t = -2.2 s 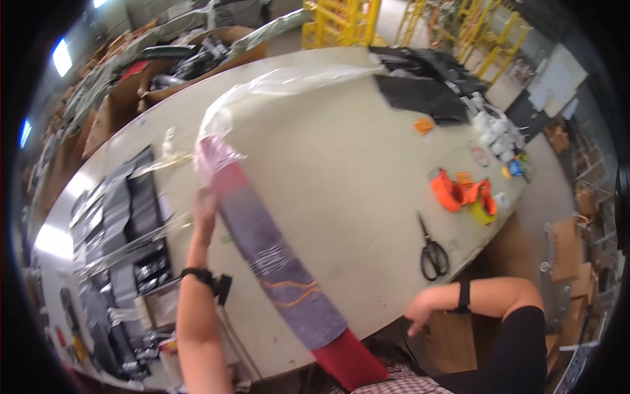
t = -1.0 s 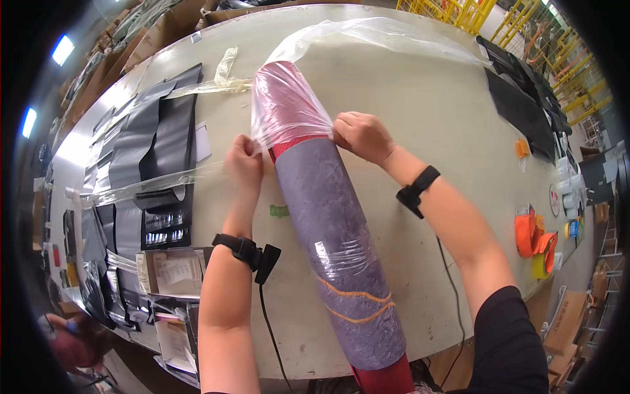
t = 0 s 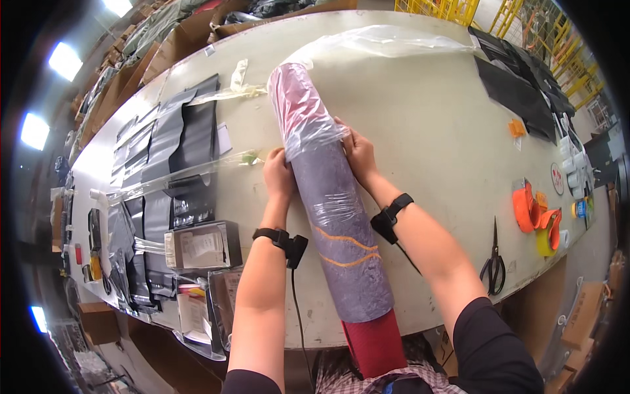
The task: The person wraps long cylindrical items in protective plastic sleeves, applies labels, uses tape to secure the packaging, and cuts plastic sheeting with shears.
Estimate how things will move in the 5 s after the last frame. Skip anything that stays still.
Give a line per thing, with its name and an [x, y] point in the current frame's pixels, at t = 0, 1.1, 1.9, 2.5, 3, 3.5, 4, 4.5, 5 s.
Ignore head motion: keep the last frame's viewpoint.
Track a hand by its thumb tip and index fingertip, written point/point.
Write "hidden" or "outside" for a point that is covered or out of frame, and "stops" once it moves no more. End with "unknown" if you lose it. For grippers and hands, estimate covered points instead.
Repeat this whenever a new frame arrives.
rolled red and purple-gray mat: [332, 202] [339, 208] [336, 201] [345, 163] [359, 146] [340, 95] [344, 100] [349, 150] [354, 152]
long clear plastic sleeve: [297, 69] [317, 86] [336, 192] [357, 184] [370, 178] [361, 182] [352, 124] [369, 210] [371, 202]
left hand: [287, 152]/[289, 146] [313, 193]/[311, 194] [329, 339]/[328, 335] [346, 306]/[343, 304] [381, 348]/[376, 345] [353, 307]/[349, 294] [370, 206]/[365, 210] [383, 268]/[398, 276] [358, 302]/[360, 291]
right hand: [342, 128]/[337, 122] [366, 164]/[359, 167] [408, 324]/[405, 321] [428, 301]/[420, 297] [388, 264]/[375, 249] [377, 321]/[363, 305] [379, 235]/[385, 224] [368, 360]/[372, 354] [350, 296]/[358, 290]

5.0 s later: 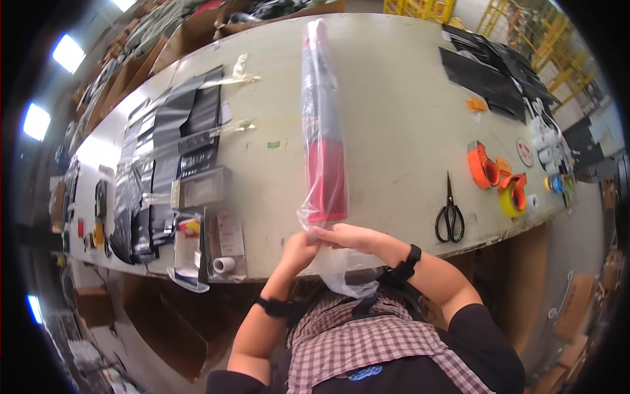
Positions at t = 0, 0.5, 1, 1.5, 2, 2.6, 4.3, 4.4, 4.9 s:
rolled red and purple-gray mat: [323, 123] [319, 141] [322, 179] [321, 176] [314, 193] [329, 196] [333, 200] [333, 199] [318, 180]
long clear plastic sleeve: [323, 143] [318, 161] [323, 194] [320, 191] [312, 207] [330, 208] [334, 211] [333, 211] [317, 191]
left hand: [323, 239]/[326, 232] [323, 335]/[322, 321] [314, 267]/[346, 279] [321, 287]/[311, 281] [307, 292]/[299, 285] [347, 304]/[351, 289] [342, 297]/[336, 290] [339, 298]/[333, 292] [318, 279]/[314, 286]
right hand: [315, 230]/[326, 236] [307, 249]/[303, 256] [340, 318]/[341, 309] [277, 259]/[272, 258] [315, 285]/[304, 267] [357, 292]/[369, 296] [350, 301]/[350, 297] [349, 301]/[350, 296] [322, 276]/[318, 289]

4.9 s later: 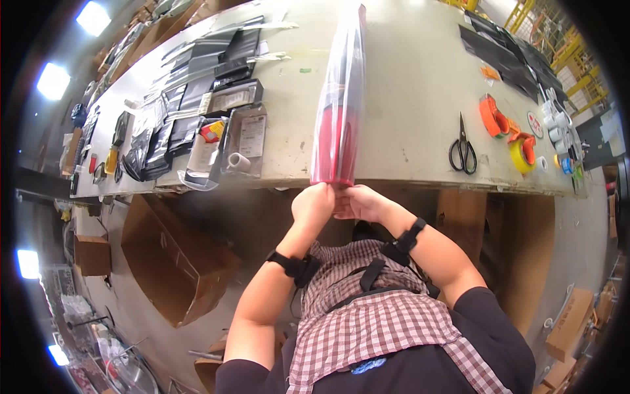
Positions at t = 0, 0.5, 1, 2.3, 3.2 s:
rolled red and purple-gray mat: [342, 94] [348, 88] [344, 85] [341, 84] [373, 70]
long clear plastic sleeve: [340, 103] [346, 98] [342, 97] [340, 97] [379, 79]
black shears: [463, 150] [463, 150] [463, 150] [359, 182] [458, 127]
left hand: [332, 185]/[325, 197] [349, 210]/[341, 221] [317, 191]/[310, 197] [328, 214]/[320, 214] [395, 139]/[373, 109]
right hand: [336, 181]/[330, 197] [325, 148]/[325, 169] [391, 150]/[395, 156] [370, 195]/[355, 177] [379, 103]/[394, 79]

